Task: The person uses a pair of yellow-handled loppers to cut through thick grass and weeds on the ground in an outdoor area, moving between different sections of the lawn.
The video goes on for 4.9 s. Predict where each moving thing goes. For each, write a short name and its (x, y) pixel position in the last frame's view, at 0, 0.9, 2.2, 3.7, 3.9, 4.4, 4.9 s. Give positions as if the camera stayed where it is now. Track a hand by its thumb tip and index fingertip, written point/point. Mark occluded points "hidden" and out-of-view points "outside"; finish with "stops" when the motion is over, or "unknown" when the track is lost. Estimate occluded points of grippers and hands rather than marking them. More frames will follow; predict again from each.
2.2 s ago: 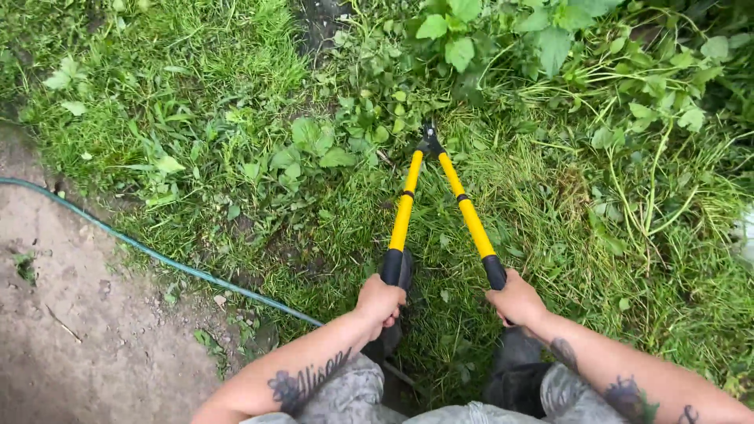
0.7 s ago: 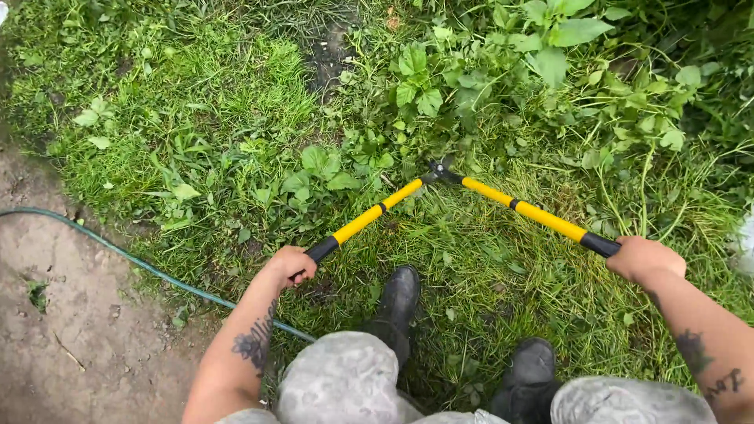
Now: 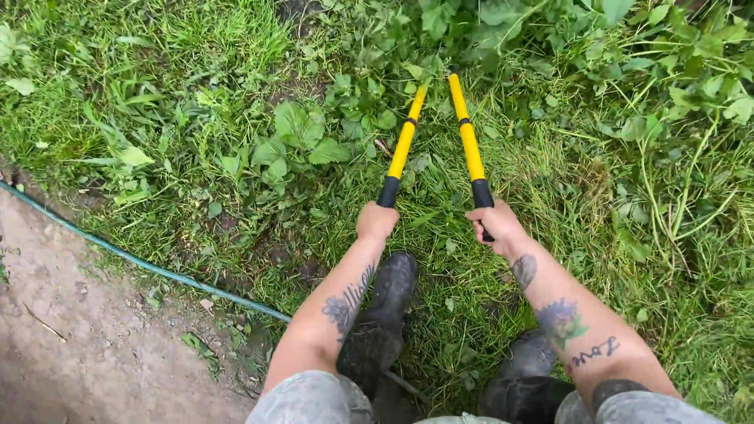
yellow-handled loppers: (438, 73) (546, 81) (463, 143) (441, 173) (453, 180) (515, 240) outside
left hand: (392, 214)/(383, 212) (360, 224)/(359, 216) (271, 292)/(275, 268) (333, 316)/(330, 315) (403, 347)/(396, 354) outside (584, 400)/(576, 387)
right hand: (468, 215)/(477, 208) (692, 283)/(704, 272) (690, 286)/(683, 256) (529, 336)/(533, 318) (525, 342)/(529, 332) outside/(608, 412) outside

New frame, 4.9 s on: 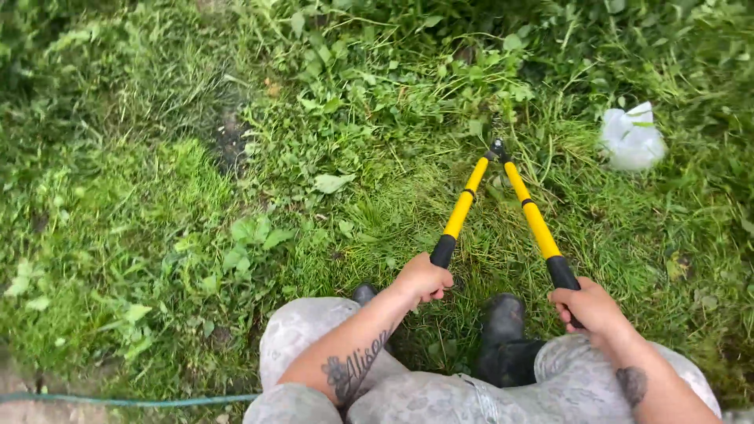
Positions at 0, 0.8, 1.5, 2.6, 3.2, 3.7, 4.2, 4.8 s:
yellow-handled loppers: (497, 151) (506, 164) (385, 116) (309, 99) (314, 91) (301, 77) (306, 63) (308, 69)
left hand: (450, 278)/(442, 273) (457, 257)/(450, 253) (248, 236)/(250, 226) (247, 173)/(250, 159) (281, 185)/(276, 182) (218, 174)/(218, 170) (302, 153)/(299, 153) (315, 164)/(307, 160)
right hand: (552, 297)/(562, 301) (541, 276)/(551, 283) (611, 238)/(619, 210) (401, 120)/(408, 110) (401, 113)/(418, 111) (445, 93)/(449, 85) (364, 121)/(370, 122) (368, 140)/(374, 136)

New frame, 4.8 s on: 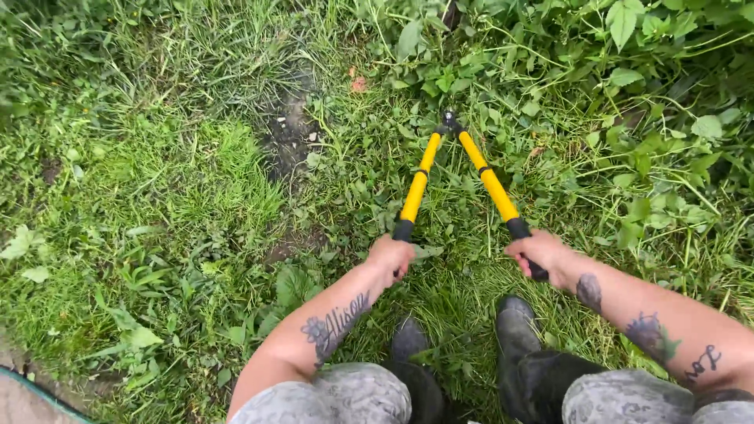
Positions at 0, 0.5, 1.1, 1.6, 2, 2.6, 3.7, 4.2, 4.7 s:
yellow-handled loppers: (449, 122) (443, 167) (464, 160) (529, 133) (538, 154) (548, 148) (631, 173) (633, 181) (616, 167)
left hand: (419, 259)/(409, 248) (313, 286)/(312, 275) (433, 309)/(424, 303) (388, 234)/(386, 224) (472, 317)/(462, 305) (532, 312)/(524, 308) (604, 359)/(585, 352) (576, 330)/(560, 327) (563, 330)/(551, 326)
right hand: (505, 254)/(515, 251) (615, 293)/(622, 286) (537, 305)/(548, 302) (681, 279)/(674, 263) (637, 332)/(638, 310) (724, 226)/(747, 216) unknown

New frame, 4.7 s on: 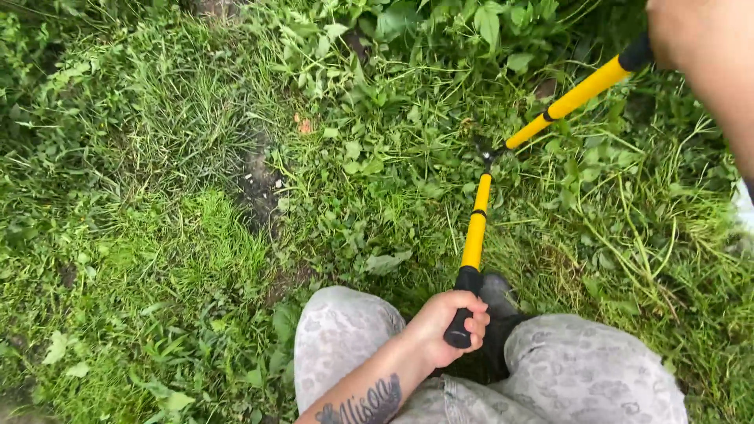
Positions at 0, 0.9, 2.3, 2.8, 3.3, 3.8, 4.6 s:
yellow-handled loppers: (489, 157) (495, 185) (609, 135) (616, 77) outside (607, 40) (493, 60)
left hand: (480, 305)/(473, 304) (406, 264)/(421, 261) (424, 340)/(419, 310) (427, 245)/(430, 209) (520, 129)/(516, 113) (509, 236)/(500, 215) (456, 198)/(446, 184)
right hand: (708, 54)/(709, 38) (700, 67)/(680, 84) outside (733, 308)/(732, 298) (753, 162)/outside (610, 264)/(625, 256) (554, 210)/(561, 204)

